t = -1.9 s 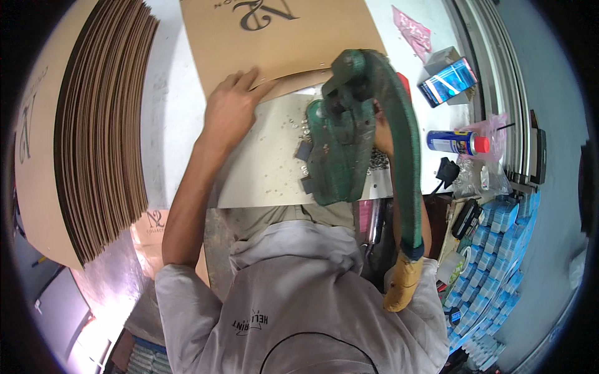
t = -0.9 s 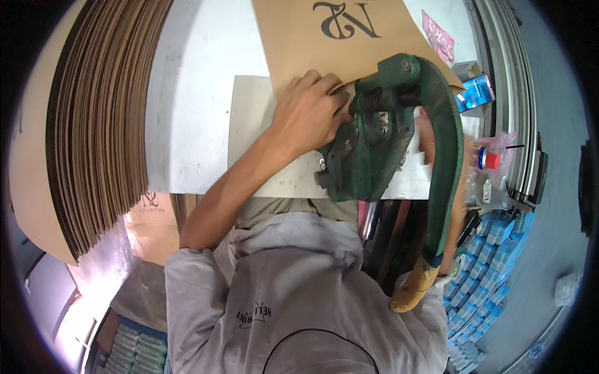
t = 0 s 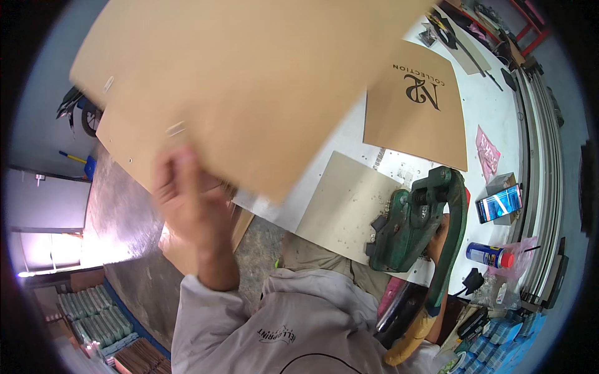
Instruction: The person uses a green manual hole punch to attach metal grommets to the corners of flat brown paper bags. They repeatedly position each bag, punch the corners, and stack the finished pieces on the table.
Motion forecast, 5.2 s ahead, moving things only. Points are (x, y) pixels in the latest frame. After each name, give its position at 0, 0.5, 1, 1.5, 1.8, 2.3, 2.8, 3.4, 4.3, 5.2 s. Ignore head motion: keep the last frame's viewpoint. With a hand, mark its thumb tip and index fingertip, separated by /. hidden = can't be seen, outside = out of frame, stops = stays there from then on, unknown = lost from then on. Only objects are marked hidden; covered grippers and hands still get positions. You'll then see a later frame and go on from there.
brown paper bag with logo: (243, 79) (166, 89) (162, 119) stops
brown paper bag with logo: (416, 105) (416, 105) (416, 105) (411, 111) (392, 118) (386, 114) (382, 114) (379, 115) (374, 146) (370, 145)
left hand: (176, 154)/(183, 143) (119, 179)/(121, 173) (281, 207)/(268, 200) (404, 149)/(406, 125) (377, 153)/(381, 131) (382, 149)/(391, 143) (382, 148)/(388, 146) (394, 147)/(397, 144) (395, 204)/(399, 192) (390, 193)/(400, 185)
right hand: (432, 221)/(432, 218) (438, 211)/(434, 213) (421, 210)/(425, 204) (407, 212)/(410, 203) (410, 212)/(413, 202) (425, 206)/(428, 196) (420, 177)/(422, 169) (412, 209)/(416, 202) (426, 208)/(422, 209) (421, 281)/(425, 263)

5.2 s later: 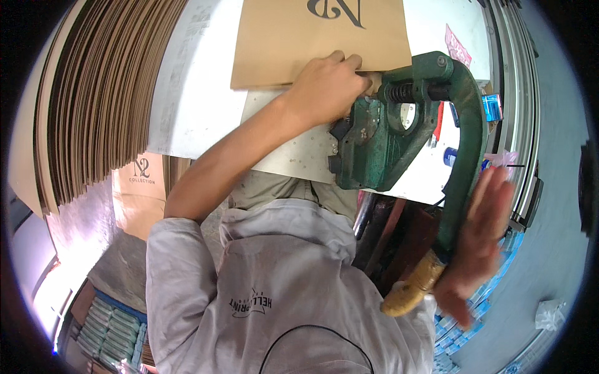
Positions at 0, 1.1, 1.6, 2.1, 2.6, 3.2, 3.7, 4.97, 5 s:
brown paper bag with logo: (320, 33) (354, 20) (354, 22) (371, 39) (368, 37) (361, 39) (357, 32) (338, 19) (337, 20)
left hand: (351, 93)/(363, 83) (313, 57)/(336, 47) (317, 67)/(339, 54) (364, 111)/(361, 100) (366, 103)/(359, 94) (361, 104)/(357, 91) (340, 80)/(347, 75) (335, 63)/(354, 57) (341, 69)/(362, 62)
right hand: (416, 212)/(422, 190) (381, 110)/(383, 109) (393, 109)/(396, 101) (398, 107)/(394, 109) (396, 107)/(391, 108) (492, 156)/(485, 137) (486, 182)/(492, 159) (393, 103)/(391, 99) (393, 103)/(390, 99)

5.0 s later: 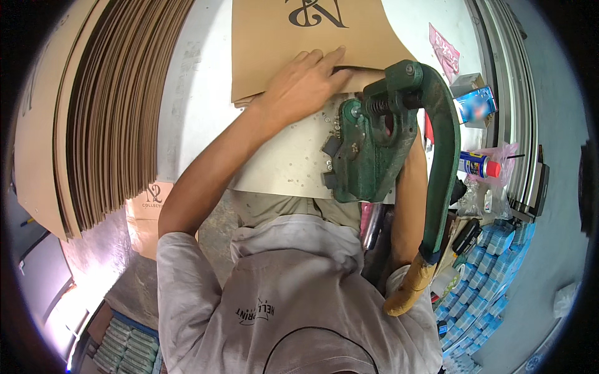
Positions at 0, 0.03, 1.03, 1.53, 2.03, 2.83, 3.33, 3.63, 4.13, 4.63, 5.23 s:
brown paper bag with logo: (314, 36) (313, 36) (307, 60) (304, 52) (316, 46) (335, 46) (342, 52) (336, 51) (347, 54) outside hidden
left hand: (318, 79)/(335, 69) (325, 83)/(343, 73) (352, 112)/(351, 96) (344, 102)/(354, 90) (291, 87)/(308, 69) (326, 91)/(340, 78) (349, 117)/(352, 98) (344, 115)/(347, 99) (356, 121)/(357, 99) (283, 22)/(283, 20) unknown
right hand: (382, 108)/(380, 104) (382, 107)/(379, 104) (428, 130)/(427, 122) (467, 256)/(482, 190) (393, 121)/(396, 118) (384, 106)/(382, 104) (379, 110)/(376, 108) (474, 142)/(470, 123) (497, 297)/(529, 208) (429, 178)/(434, 171) (416, 171)/(422, 168)

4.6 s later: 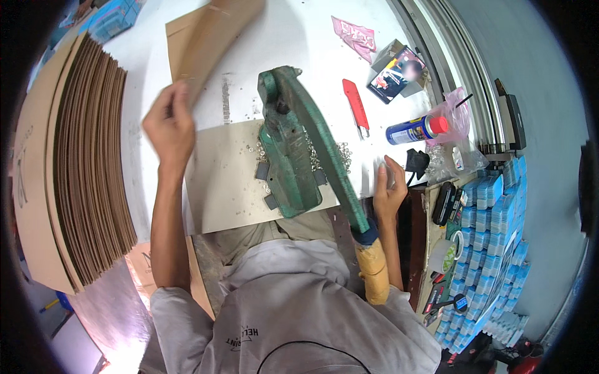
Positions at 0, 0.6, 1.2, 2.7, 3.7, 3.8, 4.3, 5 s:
brown paper bag with logo: (206, 39) hidden (33, 190) (31, 168) (25, 181) stops
right hand: (383, 168)/(386, 159) (369, 166)/(374, 160) (366, 164)/(370, 161) (368, 169)/(369, 166) (368, 167)/(369, 165) (370, 166)/(371, 163) (317, 233)/(322, 235) (172, 230)/(164, 215)

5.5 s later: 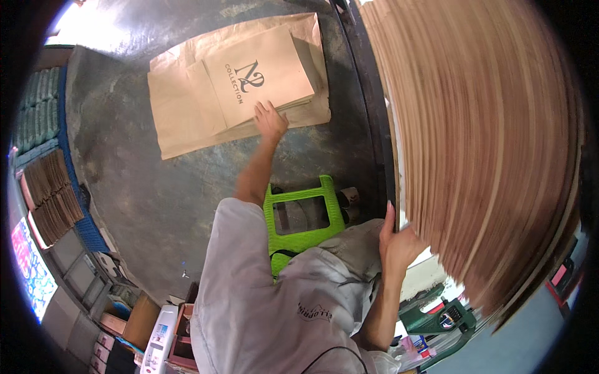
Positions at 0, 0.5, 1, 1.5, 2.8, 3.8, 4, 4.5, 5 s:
left hand: (284, 114)/(266, 101) (271, 112)/(264, 94) (271, 111)/(269, 97) (272, 104)/(269, 94) (268, 107)/(267, 101) (274, 108)/(273, 88) (273, 109)/(271, 89) (267, 104)/(269, 91) (266, 102)/(267, 87)
right hand: (391, 203)/(422, 200) (388, 214)/(414, 210) (391, 214)/(420, 205) (388, 213)/(416, 206) (392, 211)/(421, 199) (391, 217)/(422, 205) (389, 217)/(420, 203) (390, 216)/(419, 204) (389, 209)/(420, 204)

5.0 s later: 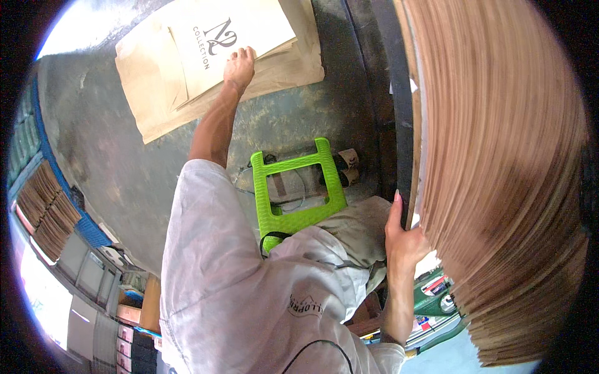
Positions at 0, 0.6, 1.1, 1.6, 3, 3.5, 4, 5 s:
bundle of brown paper bags: (229, 39) (138, 39) (270, 348) (279, 365) hidden (522, 318) (503, 280) (497, 277)
left hand: (247, 65)/(247, 48) (114, 45)/(106, 35) (121, 289)/(108, 258) outside/(125, 371) unknown
right hand: (397, 196)/(433, 193) (389, 185)/(413, 177) (299, 340)/(406, 360) outside unknown

